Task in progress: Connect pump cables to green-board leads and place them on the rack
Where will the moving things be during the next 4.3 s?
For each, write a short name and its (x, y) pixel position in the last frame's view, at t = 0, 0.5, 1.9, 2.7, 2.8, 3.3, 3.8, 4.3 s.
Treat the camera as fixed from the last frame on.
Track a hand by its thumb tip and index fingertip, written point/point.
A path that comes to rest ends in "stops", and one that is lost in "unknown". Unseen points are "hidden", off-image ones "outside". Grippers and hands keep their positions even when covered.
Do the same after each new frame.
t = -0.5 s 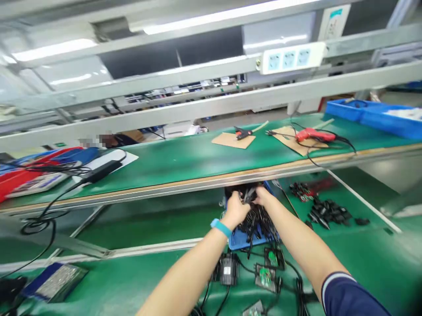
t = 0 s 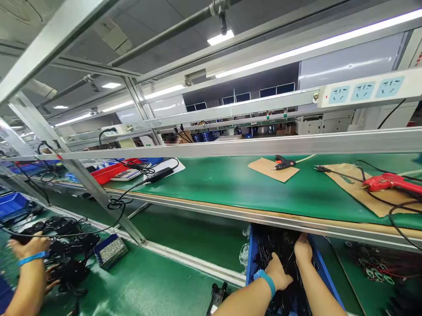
bunch of black leads: (284, 253) (273, 240) stops
black pump with cable: hidden hidden hidden (216, 304) (214, 305) (197, 311) (193, 308) (186, 315)
green-board box with leads: outside outside hidden (158, 291) (166, 296) (172, 283) (167, 289) (168, 297)
left hand: (293, 283)/(273, 252) (257, 270)/(251, 259) outside outside outside outside (98, 299)/(105, 290) outside
right hand: (299, 229)/(295, 234) (297, 248)/(318, 251) unknown

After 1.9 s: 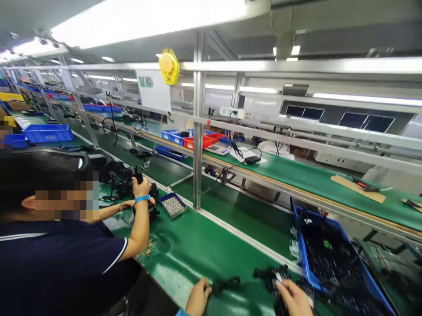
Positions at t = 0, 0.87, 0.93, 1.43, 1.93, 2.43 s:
black pump with cable: hidden (279, 273) (278, 273) (264, 273) (261, 270) (269, 271)
green-board box with leads: hidden (237, 248) (240, 254) (239, 247) (243, 249) (289, 250)
left hand: (214, 264)/(208, 270) (212, 291)/(206, 295) (208, 286)/(203, 290) (201, 267)/(196, 274) (195, 238)/(193, 233) (234, 254)/(232, 256)

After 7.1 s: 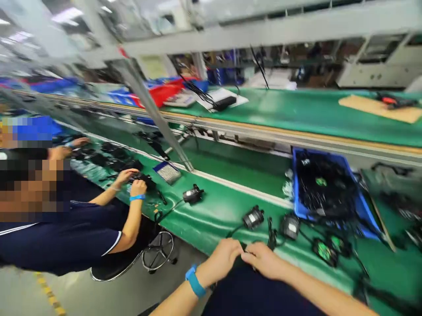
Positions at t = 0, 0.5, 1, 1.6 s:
black pump with cable: (253, 218) (255, 226) (249, 230) hidden
left hand: (241, 251)/(241, 260) (225, 222)/(225, 221) (222, 232)/(224, 234) (268, 243)/(255, 229)
right hand: (242, 258)/(249, 266) (228, 245)/(231, 251) (224, 239)/(234, 251) (236, 208)/(235, 214)

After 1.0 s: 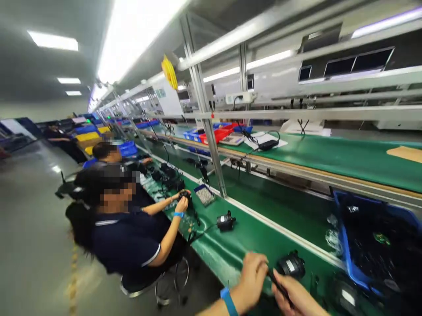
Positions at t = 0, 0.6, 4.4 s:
left hand: (263, 261)/(262, 265) (314, 291)/(295, 269) unknown
right hand: (267, 268)/(275, 287) (276, 238)/(275, 244) unknown

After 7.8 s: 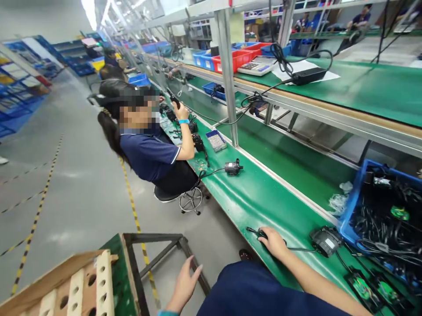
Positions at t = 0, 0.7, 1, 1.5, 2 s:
black pump with cable: (233, 168) (239, 169) (243, 170) (250, 171) (263, 184)
green-board box with leads: (363, 288) (363, 288) (363, 288) (378, 315) (331, 275)
right hand: (262, 239)/(261, 233) (258, 232)/(263, 228) (316, 265)/(321, 262) (345, 270)/(343, 274) (313, 269)/(310, 273)

